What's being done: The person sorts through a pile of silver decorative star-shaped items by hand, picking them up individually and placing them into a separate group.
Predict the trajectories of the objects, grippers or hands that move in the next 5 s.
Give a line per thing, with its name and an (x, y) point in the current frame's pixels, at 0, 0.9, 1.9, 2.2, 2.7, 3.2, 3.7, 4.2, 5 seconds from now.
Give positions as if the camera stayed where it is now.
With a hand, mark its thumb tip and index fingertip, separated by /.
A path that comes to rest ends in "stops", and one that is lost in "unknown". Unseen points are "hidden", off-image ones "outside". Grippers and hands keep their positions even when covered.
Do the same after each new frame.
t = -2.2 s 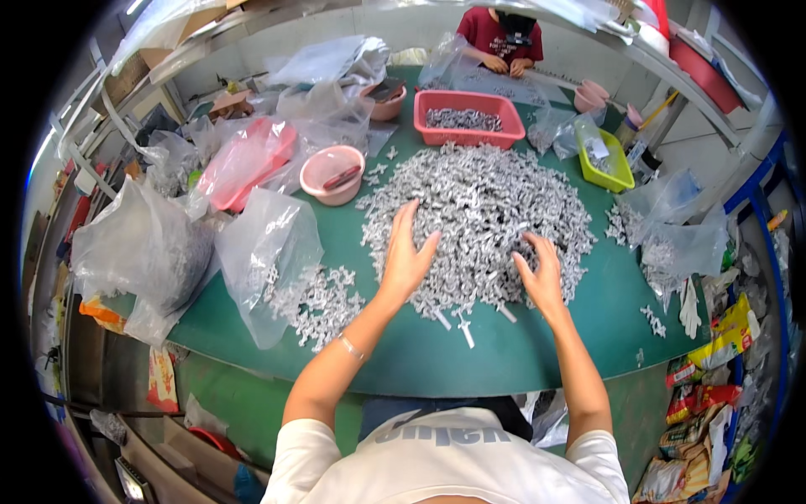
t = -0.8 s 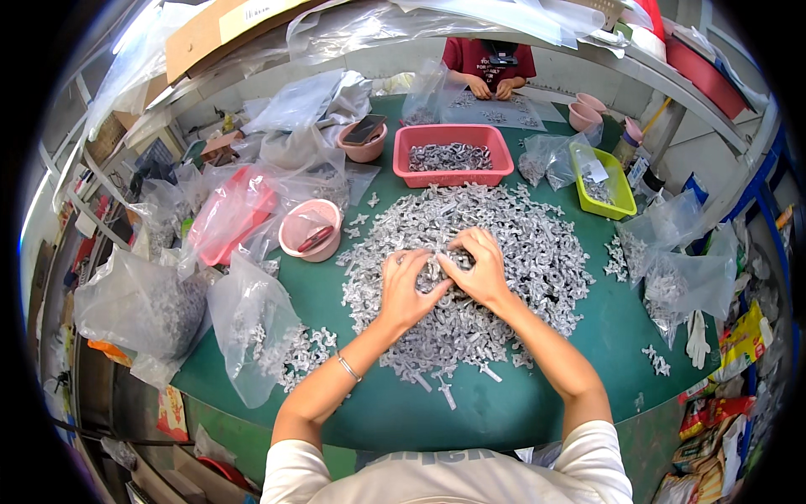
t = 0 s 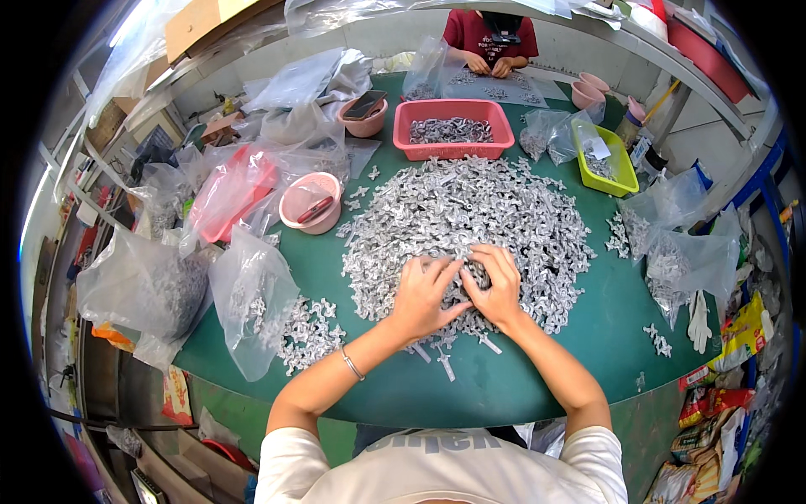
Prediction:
large pile of silver ornaments: (466, 242) (460, 258) stops
left hand: (464, 304)/(461, 264) (408, 303)/(393, 279) (327, 418)/(277, 389) (345, 420)/(298, 395) (301, 392)/(285, 368) (218, 433)/(217, 379) (171, 454)/(167, 396) (221, 423)/(226, 375) (391, 362)/(395, 335)
right hand: (468, 272)/(475, 259) (398, 281)/(401, 275) outside/(249, 499) outside outside outside outside (432, 393)/(425, 368) (519, 320)/(521, 313)

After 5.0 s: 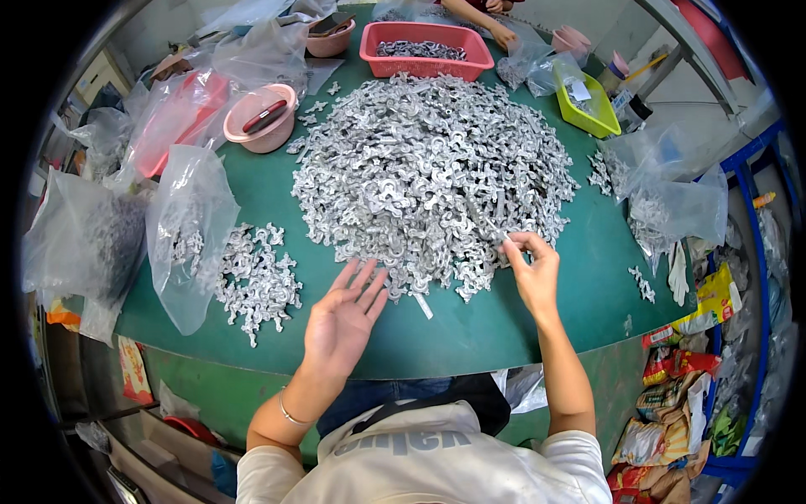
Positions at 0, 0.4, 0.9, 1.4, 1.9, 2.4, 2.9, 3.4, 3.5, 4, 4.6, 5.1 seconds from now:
bunch of long-stemmed silver pieces: (501, 236) (452, 310) (380, 343) (389, 346) (401, 342) (359, 319) (373, 330) (363, 334) (362, 335) (370, 333) (368, 337) (376, 329)
left hand: (354, 292)/(357, 261) (435, 314)/(449, 301) (379, 327)/(394, 322) (394, 334)/(405, 319) (406, 329)/(413, 314) (371, 312)/(376, 294) (376, 312)/(385, 297) (366, 318)/(375, 306) (365, 317)/(372, 303) (380, 321)/(383, 302) (370, 314)/(388, 306) (379, 305)/(389, 292)
right hand: (505, 244)/(507, 236) (467, 318)/(456, 307) (427, 317)/(433, 302) (442, 305)/(444, 301) (489, 250)/(491, 253) (497, 210)/(508, 210) (449, 268)/(450, 265) (399, 283)/(404, 280) (405, 285)/(409, 282) (426, 246)/(430, 235) (430, 229)/(443, 223) (408, 302)/(411, 297)

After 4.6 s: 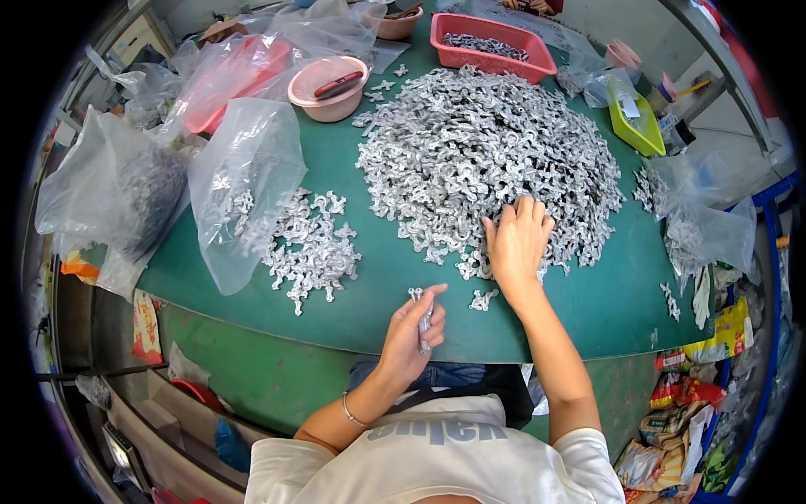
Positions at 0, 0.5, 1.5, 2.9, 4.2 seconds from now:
right hand: (493, 219)/(505, 215) (469, 286)/(471, 282) (502, 287)/(503, 270) (492, 191)/(500, 189) (485, 246)/(483, 221)

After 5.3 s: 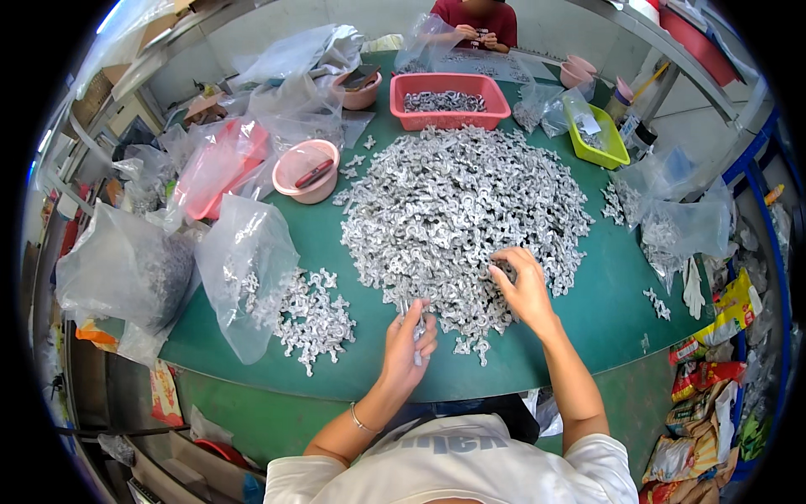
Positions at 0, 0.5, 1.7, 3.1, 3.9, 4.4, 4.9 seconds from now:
bunch of long-stemmed silver pieces: (414, 330) (426, 283) (404, 284) (387, 294) (434, 309) (440, 311) (452, 322)
left hand: (415, 304)/(429, 302) (417, 254)/(429, 255) (398, 257)/(406, 256) (377, 260)/(385, 257) (438, 290)/(447, 283) (446, 291)/(455, 284) (451, 296)/(457, 285)
right hand: (494, 269)/(496, 259) (468, 192)/(473, 174) (455, 174)/(459, 169) (496, 254)/(502, 241) (544, 175)/(553, 177) (573, 194)/(574, 191) (501, 304)/(496, 300)

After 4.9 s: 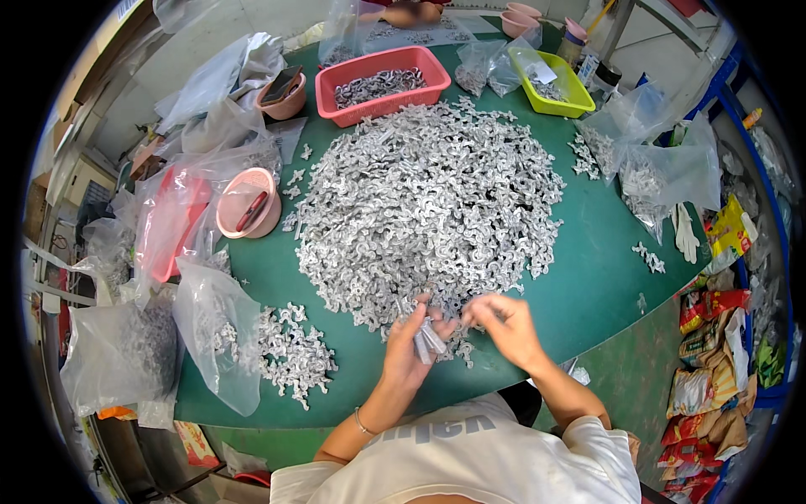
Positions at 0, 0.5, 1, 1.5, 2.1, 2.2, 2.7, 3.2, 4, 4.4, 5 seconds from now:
bunch of long-stemmed silver pieces: (427, 335) (414, 334) (411, 338) (421, 335) (438, 336) (435, 337) (436, 334) (427, 337) (398, 344) (390, 348) (373, 349)
left hand: (420, 309)/(426, 293) (414, 310)/(423, 303) (417, 311)/(421, 298) (428, 312)/(432, 299) (435, 313)/(435, 295) (432, 312)/(436, 297) (430, 303)/(440, 294) (440, 319)/(442, 303) (387, 311)/(394, 300) (378, 311)/(384, 301) (356, 312)/(361, 300)
right hand: (475, 307)/(469, 302) (511, 270)/(514, 268) (503, 293)/(508, 277) (472, 263)/(475, 255) (470, 281)/(470, 279) (474, 261)/(477, 260) (484, 276)/(486, 273) (481, 270)/(480, 260) (464, 296)/(461, 275) (484, 295)/(475, 278) (433, 326)/(413, 309)

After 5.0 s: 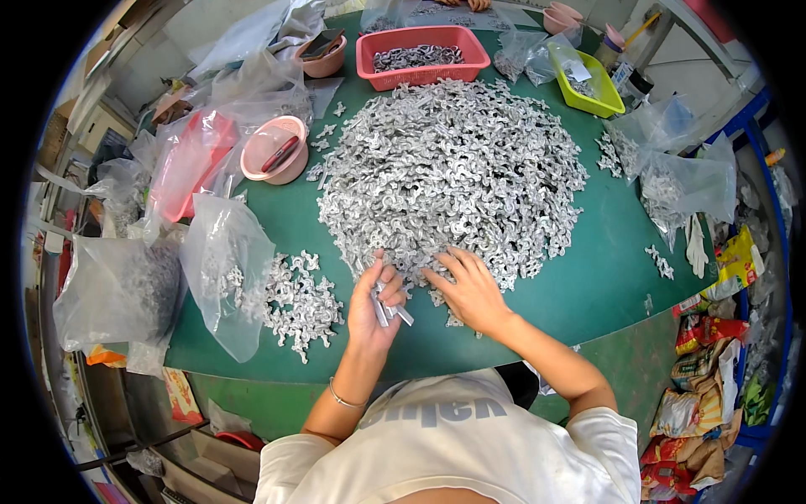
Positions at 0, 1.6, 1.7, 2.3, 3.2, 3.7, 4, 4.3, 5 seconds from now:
bunch of long-stemmed silver pieces: (385, 304) (373, 320) (374, 320) (396, 329) (389, 336) (389, 333) (386, 331) (391, 327) (383, 319)
left hand: (374, 262)/(380, 252) (366, 285)/(371, 275) (368, 285)/(373, 275) (395, 302)/(401, 290) (386, 311)/(393, 299) (389, 308)/(390, 294) (380, 306)/(391, 295) (372, 298)/(404, 293) (365, 289)/(391, 285)
right hand: (446, 291)/(430, 270) (501, 272)/(505, 251) (493, 269)/(496, 251) (463, 254)/(462, 255) (404, 294)/(387, 278) (487, 298)/(479, 289) (536, 273)/(533, 260) (551, 260)/(562, 248) (501, 270)/(509, 254)

